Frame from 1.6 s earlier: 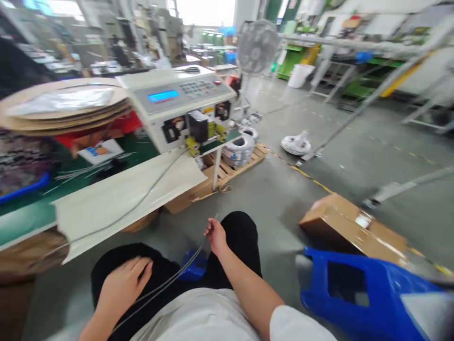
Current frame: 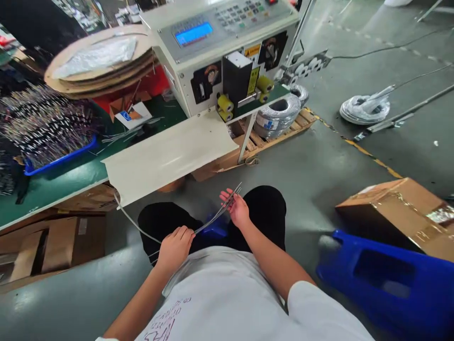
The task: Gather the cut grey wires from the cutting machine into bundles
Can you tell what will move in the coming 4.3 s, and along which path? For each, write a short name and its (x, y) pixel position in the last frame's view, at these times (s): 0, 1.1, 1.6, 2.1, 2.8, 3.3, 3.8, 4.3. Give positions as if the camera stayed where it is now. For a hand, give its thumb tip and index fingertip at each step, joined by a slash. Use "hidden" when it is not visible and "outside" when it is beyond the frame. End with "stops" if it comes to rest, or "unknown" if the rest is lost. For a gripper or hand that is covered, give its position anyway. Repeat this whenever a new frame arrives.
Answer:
bundle of grey wires: (202, 228) (206, 227) (197, 234) (198, 234) (202, 227) (201, 233) (194, 233) (201, 229)
cut grey wire: hidden (161, 166) (161, 166) (162, 173) (157, 238) (149, 242) hidden hidden
right hand: (234, 193)/(228, 190) (235, 195)/(232, 198) (231, 196)/(228, 199) (229, 196)/(225, 197) (230, 193)/(226, 192) (228, 196)/(223, 194) (236, 196)/(234, 197) (238, 194)/(237, 196)

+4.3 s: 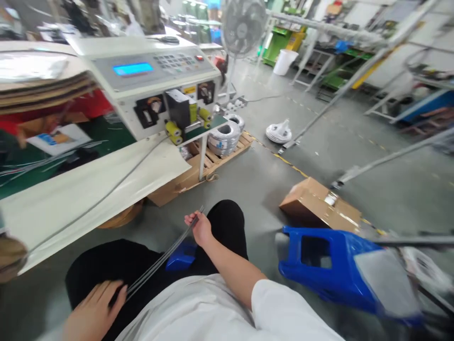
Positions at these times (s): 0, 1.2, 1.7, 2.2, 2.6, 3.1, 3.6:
bundle of grey wires: (160, 261) (155, 274) (161, 271) (154, 274) (163, 256) (153, 268) (157, 265)
cut grey wire: (96, 204) (110, 235) (79, 308) hidden hidden hidden hidden
cut grey wire: hidden hidden (106, 203) (106, 203) (106, 203) (106, 203) (118, 198)
left hand: (121, 292)/(126, 284) (106, 246)/(108, 239) (149, 287)/(152, 282) (107, 309)/(110, 297) unknown
right hand: (198, 211)/(197, 213) (189, 213)/(186, 215) (189, 216)/(185, 217) (193, 215)/(192, 217) (192, 212)/(189, 218) stops

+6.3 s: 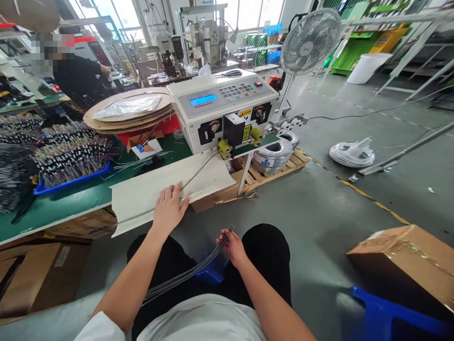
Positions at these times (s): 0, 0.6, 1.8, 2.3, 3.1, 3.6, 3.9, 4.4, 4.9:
bundle of grey wires: (190, 273) (196, 263) (188, 274) (185, 274) (189, 274) (194, 262) (195, 268) (188, 271) (196, 268)
cut grey wire: (170, 197) (146, 266) hidden hidden hidden hidden hidden hidden hidden
cut grey wire: hidden hidden (164, 194) (164, 194) (169, 202) (151, 268) (143, 274) hidden hidden
left hand: (188, 198)/(180, 182) (182, 264)/(183, 260) unknown

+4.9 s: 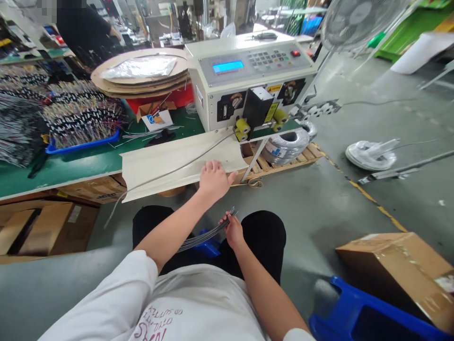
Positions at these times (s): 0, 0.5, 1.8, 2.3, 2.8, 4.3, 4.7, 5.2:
bundle of grey wires: (199, 240) (200, 240) (198, 241) (196, 244) (201, 243) (188, 244) (202, 237) (194, 238)
cut grey wire: (174, 170) (174, 170) (164, 241) hidden hidden hidden hidden hidden
cut grey wire: hidden hidden hidden (186, 163) (186, 163) (181, 190) (167, 236) hidden
left hand: (237, 173)/(222, 163) (223, 165)/(218, 150) (192, 252)/(193, 251) unknown

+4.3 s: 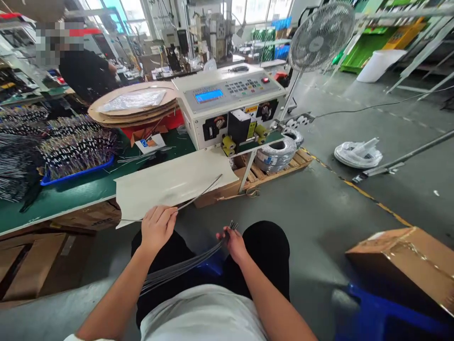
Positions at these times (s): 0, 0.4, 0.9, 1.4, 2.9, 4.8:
bundle of grey wires: (186, 266) (200, 257) (192, 259) (184, 267) (194, 259) (183, 268)
cut grey wire: (174, 210) (163, 260) hidden hidden hidden hidden
cut grey wire: hidden (208, 154) (208, 154) (208, 154) (169, 251) hidden
left hand: (176, 215)/(177, 211) (195, 264)/(198, 262) (173, 262)/(172, 253) unknown

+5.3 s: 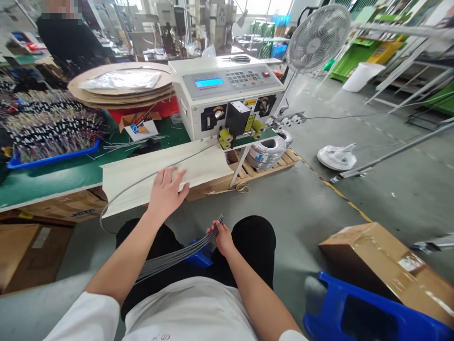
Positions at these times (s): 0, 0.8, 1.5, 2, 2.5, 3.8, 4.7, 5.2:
bundle of grey wires: (177, 256) (190, 244) (180, 253) (184, 252) (180, 257) (187, 250) (181, 255) (176, 258)
cut grey wire: (149, 176) (153, 244) hidden hidden hidden hidden hidden hidden
cut grey wire: hidden hidden (163, 179) (163, 179) (169, 177) (131, 258) hidden hidden
left hand: (186, 184)/(185, 171) (187, 241)/(189, 236) unknown

